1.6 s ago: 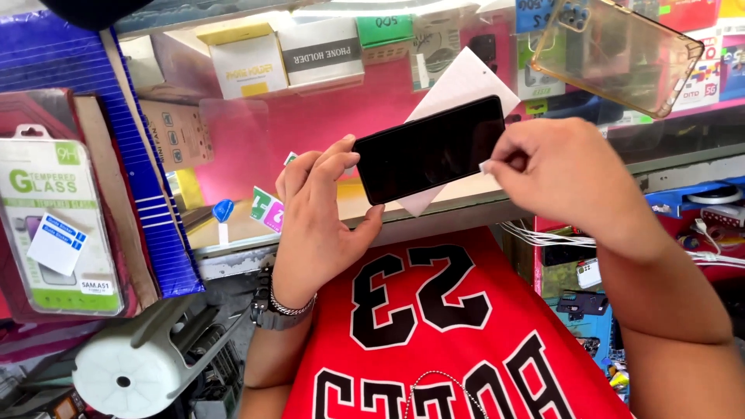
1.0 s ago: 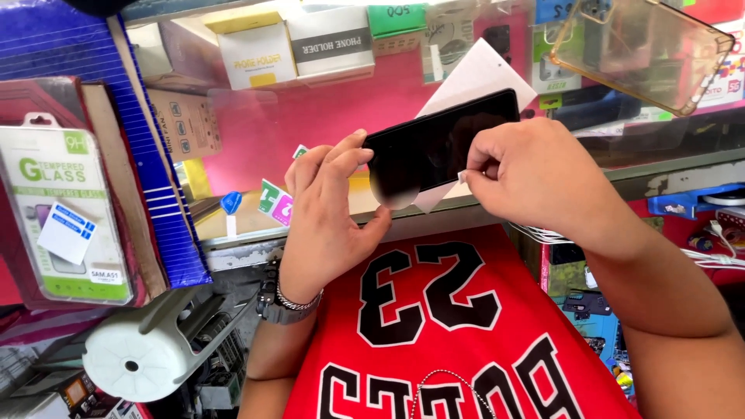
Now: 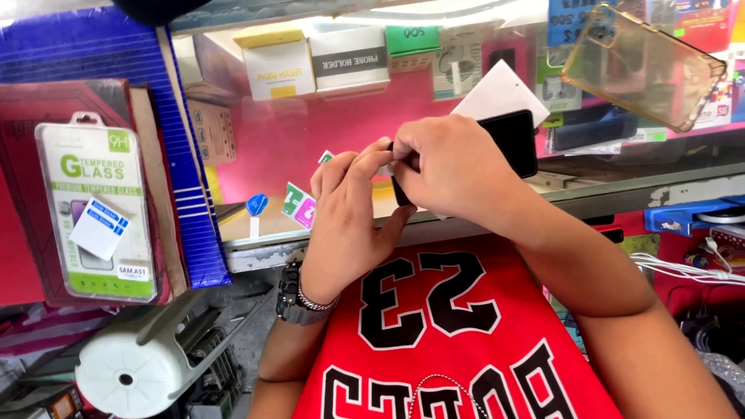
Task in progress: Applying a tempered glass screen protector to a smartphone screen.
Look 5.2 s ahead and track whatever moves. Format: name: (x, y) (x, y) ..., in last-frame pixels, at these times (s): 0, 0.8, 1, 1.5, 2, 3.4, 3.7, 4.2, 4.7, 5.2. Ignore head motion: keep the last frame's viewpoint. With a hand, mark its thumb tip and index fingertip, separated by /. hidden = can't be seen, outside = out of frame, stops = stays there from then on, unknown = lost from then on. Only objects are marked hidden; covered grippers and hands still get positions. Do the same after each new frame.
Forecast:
black smartphone: (463, 157) (472, 167) (476, 164) (482, 167) (501, 165) stops
small folded white wipe: (390, 166) (534, 151) (540, 139) (537, 146) (525, 195) (530, 160) (531, 137) (528, 209) (528, 157) (505, 174)
white rectangular protector sleeve: (483, 135) (474, 142) (473, 145) (470, 154) (479, 154) stops
left hand: (408, 208)/(390, 154) (448, 242)/(414, 171) (466, 247)/(412, 191) (474, 246)/(441, 218) (492, 248)/(486, 185) (491, 244)/(477, 188) (490, 246)/(480, 188) (490, 244)/(480, 187) (490, 244)/(477, 190) (489, 245)/(474, 188)
right hand: (400, 162)/(407, 173) (540, 150)/(540, 150) (547, 139)/(546, 146) (545, 152)/(539, 137) (533, 199)/(527, 192) (537, 153)/(546, 172) (546, 139)/(556, 152) (532, 202)/(548, 222) (542, 150)/(549, 164) (506, 174)/(522, 184)

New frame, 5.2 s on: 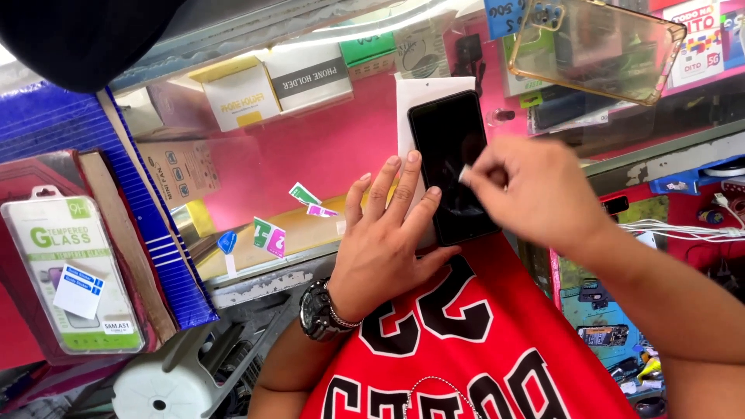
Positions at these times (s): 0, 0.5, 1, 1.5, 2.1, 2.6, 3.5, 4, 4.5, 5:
small folded white wipe: (466, 175) (446, 168) (441, 157) (447, 108) (488, 201) (494, 192) (478, 108) (467, 98) (443, 105) (409, 115)
right hand: (466, 175)/(483, 182) (445, 169)/(462, 179) (437, 157)/(464, 170) (450, 102)/(470, 113) (486, 196)/(499, 202) (496, 185)/(501, 201) (482, 99)/(494, 119) (466, 92)/(480, 104) (446, 95)/(457, 105) (419, 101)/(425, 116)

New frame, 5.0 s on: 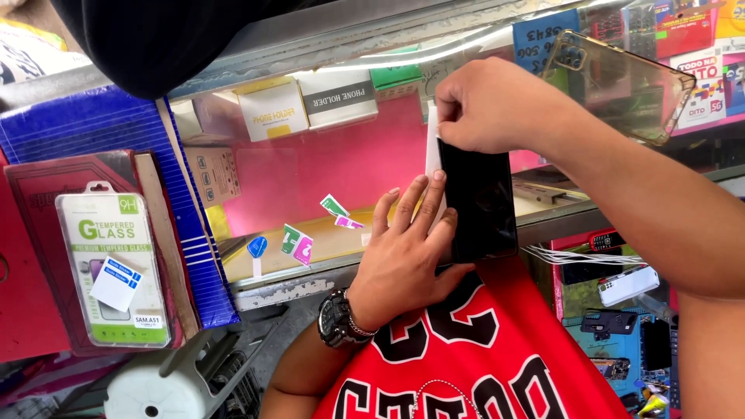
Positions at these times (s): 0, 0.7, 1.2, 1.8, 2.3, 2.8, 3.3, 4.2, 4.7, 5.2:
black smartphone: (477, 194) (477, 193) (472, 195) (454, 187) (450, 187) (449, 189) (454, 188) (452, 193) stops
small folded white wipe: (440, 137) (499, 129) (460, 134) (506, 136) (492, 135) (409, 173) (498, 135) (410, 172) (434, 165) (396, 181)
left hand: (472, 265)/(449, 219) (473, 267)/(451, 218) (457, 270)/(447, 218) (422, 242)/(388, 180) (421, 241)/(387, 182) (419, 236)/(389, 183) (424, 238)/(387, 185) (421, 240)/(386, 183) stops
right hand: (451, 125)/(455, 139) (499, 123)/(509, 135) (465, 125)/(470, 135) (514, 140)/(510, 139) (496, 127)/(501, 135) (421, 160)/(430, 167) (501, 126)/(510, 140) (414, 170)/(420, 171) (441, 160)/(442, 161) (399, 175)/(405, 178)

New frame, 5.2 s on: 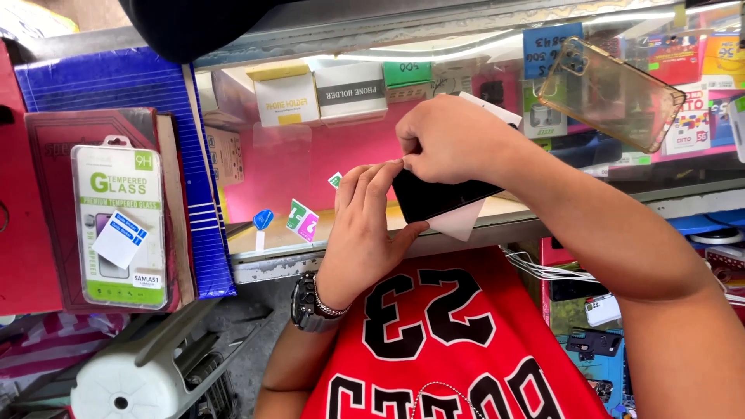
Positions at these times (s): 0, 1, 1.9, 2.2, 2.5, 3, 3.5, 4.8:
small folded white wipe: (406, 165) (410, 161) (512, 144) (486, 146) (444, 152) (513, 139) (423, 157) (439, 157)
right hand: (410, 159)/(415, 163) (418, 154)/(425, 161) (516, 139)/(524, 147) (488, 139)/(499, 149) (457, 144)/(462, 154) (514, 133)/(526, 140) (425, 154)/(429, 157) (445, 152)/(450, 154)

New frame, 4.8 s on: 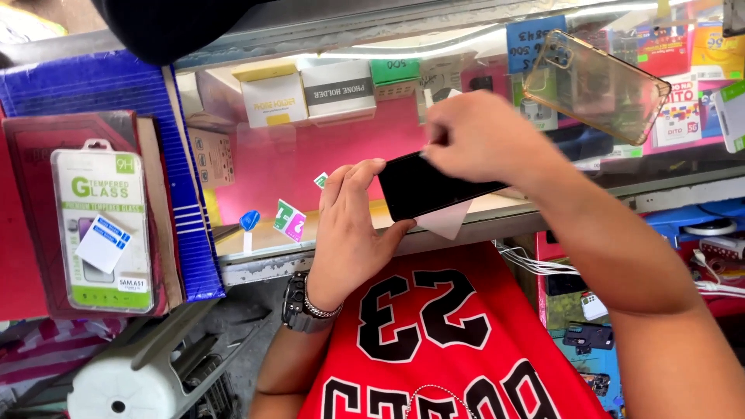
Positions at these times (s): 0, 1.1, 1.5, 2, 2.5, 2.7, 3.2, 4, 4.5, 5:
small folded white wipe: (425, 155) (486, 151) (509, 149) (517, 177) (515, 171) (513, 165) (499, 142) (500, 145) (513, 162) (494, 136)
left hand: (410, 224)/(381, 163) (413, 216)/(382, 164) (412, 217)/(386, 164) (427, 238)/(404, 172) stops
right hand: (431, 149)/(436, 152) (467, 135)/(476, 142) (513, 146)/(523, 160) (520, 173)/(515, 173) (519, 166)/(522, 173) (513, 157)/(519, 163) (504, 135)/(506, 148) (507, 139)/(509, 149) (524, 160)/(533, 169) (501, 132)/(507, 139)

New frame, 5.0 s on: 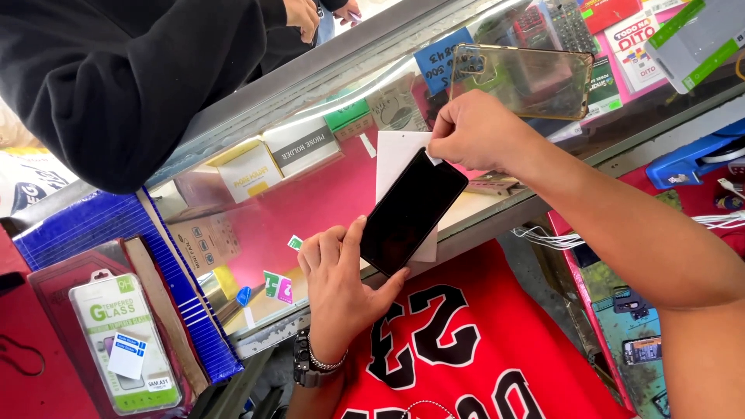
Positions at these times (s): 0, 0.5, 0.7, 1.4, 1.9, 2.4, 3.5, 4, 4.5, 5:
black smartphone: (413, 212) (412, 213) (409, 210) (368, 192) (370, 191) (367, 192) (360, 195) stops
small folded white wipe: (433, 157) (456, 177) (436, 157) (438, 216) (416, 235) (422, 232) (387, 253) (405, 240) (376, 254) hidden
white rectangular protector sleeve: (406, 197) (406, 197) (405, 196) (398, 190) (398, 182) stops
left hand: (406, 270)/(361, 218) (405, 271)/(361, 220) (394, 267)/(354, 212) (381, 250)/(353, 209) (366, 261)/(356, 220) (367, 259)/(359, 231) (360, 259)/(354, 234) (357, 258)/(354, 234) (362, 256)/(355, 233) (375, 257)/(351, 235)
right hand: (438, 151)/(445, 157) (463, 168)/(472, 178) (435, 150)/(440, 157) (442, 211)/(429, 206) (422, 227)/(413, 234) (427, 228)/(427, 232) (395, 248)/(396, 256) (409, 237)/(414, 243) (380, 248)/(381, 253) (362, 229)/(347, 191)

